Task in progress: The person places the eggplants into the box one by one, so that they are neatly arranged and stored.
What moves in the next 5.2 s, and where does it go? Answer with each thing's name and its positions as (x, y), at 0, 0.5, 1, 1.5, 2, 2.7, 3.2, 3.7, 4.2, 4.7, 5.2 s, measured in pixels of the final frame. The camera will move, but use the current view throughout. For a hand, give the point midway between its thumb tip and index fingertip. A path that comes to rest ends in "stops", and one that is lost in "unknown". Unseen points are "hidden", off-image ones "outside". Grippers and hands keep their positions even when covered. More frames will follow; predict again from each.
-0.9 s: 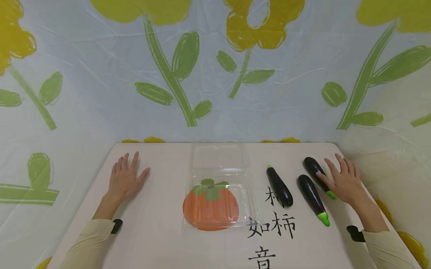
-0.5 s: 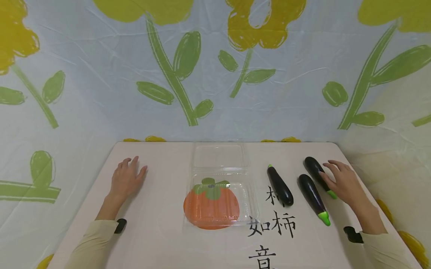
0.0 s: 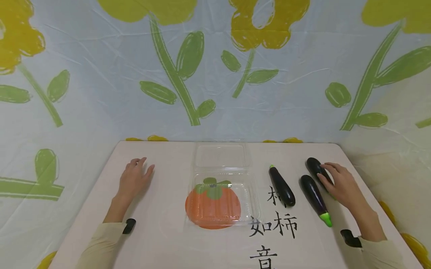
dark purple eggplant with green stem: (281, 186) (281, 186) (281, 186) (281, 186) (281, 186) (280, 185) (278, 182) (274, 177) (264, 173) (249, 174) (236, 179)
left hand: (147, 164) (159, 164) (169, 165) (179, 166) (188, 171) (194, 174) stops
right hand: (322, 171) (316, 174) (307, 174) (299, 177) (290, 180) (281, 184) (281, 184) (278, 181) (269, 178) (254, 179) (242, 184)

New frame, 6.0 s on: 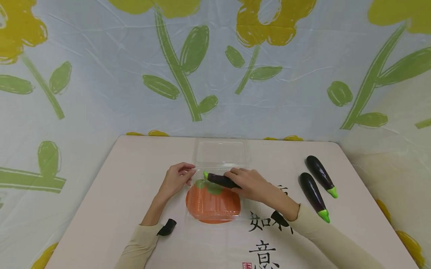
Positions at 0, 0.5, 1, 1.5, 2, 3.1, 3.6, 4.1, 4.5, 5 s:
right hand: (229, 185) (227, 187) (228, 186) (230, 185) (238, 181) (267, 174) (285, 174) (303, 175) (311, 182) (315, 186)

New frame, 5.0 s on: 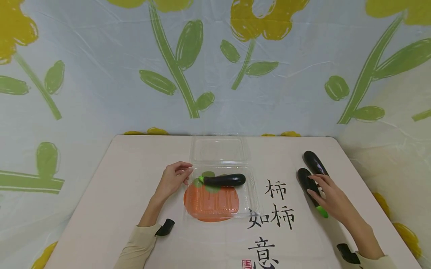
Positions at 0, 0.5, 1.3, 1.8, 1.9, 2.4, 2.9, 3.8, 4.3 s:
dark purple eggplant with green stem: (311, 191) (311, 191) (308, 191) (309, 190) (309, 191) (307, 190) (308, 186) (302, 184) (298, 180)
right hand: (312, 186) (311, 189) (314, 187) (315, 191) (316, 193) (308, 196) (303, 189) (298, 186) (293, 182)

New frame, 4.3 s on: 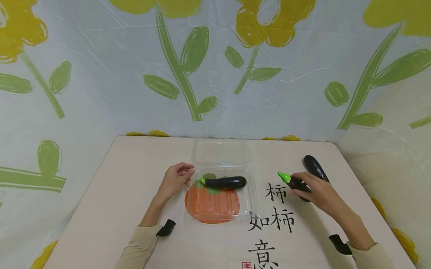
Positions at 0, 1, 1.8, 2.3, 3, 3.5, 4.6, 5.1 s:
dark purple eggplant with green stem: (300, 185) (278, 178) (254, 173) (238, 178) (230, 188) (226, 190) stops
right hand: (294, 186) (271, 178) (247, 176) (232, 181) (225, 192) stops

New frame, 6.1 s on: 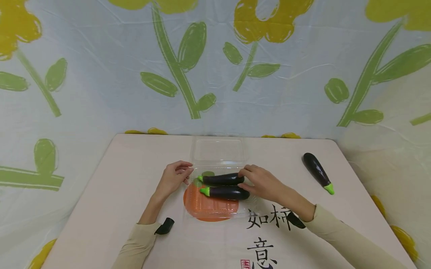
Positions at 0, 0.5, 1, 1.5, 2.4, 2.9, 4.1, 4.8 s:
dark purple eggplant with green stem: (317, 172) (317, 172) (317, 172) (317, 172) (317, 172) (317, 170) (315, 172) (308, 172)
right hand: (241, 182) (252, 175) (268, 169) (282, 166) (304, 162) (314, 165) (317, 170) (315, 171)

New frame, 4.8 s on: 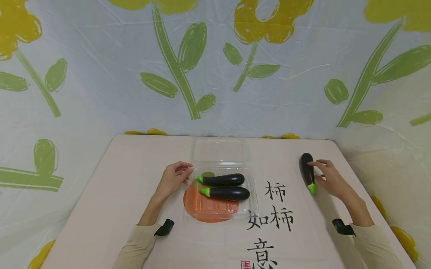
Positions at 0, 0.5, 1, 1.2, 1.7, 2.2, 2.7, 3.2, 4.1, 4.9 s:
dark purple eggplant with green stem: (308, 173) (309, 172) (307, 172) (305, 172) (305, 169) (305, 168) (304, 168) (298, 170) (279, 171) (250, 181)
right hand: (315, 171) (310, 170) (310, 173) (311, 177) (316, 176) (318, 170) (312, 164) (305, 164) (282, 167) (248, 179)

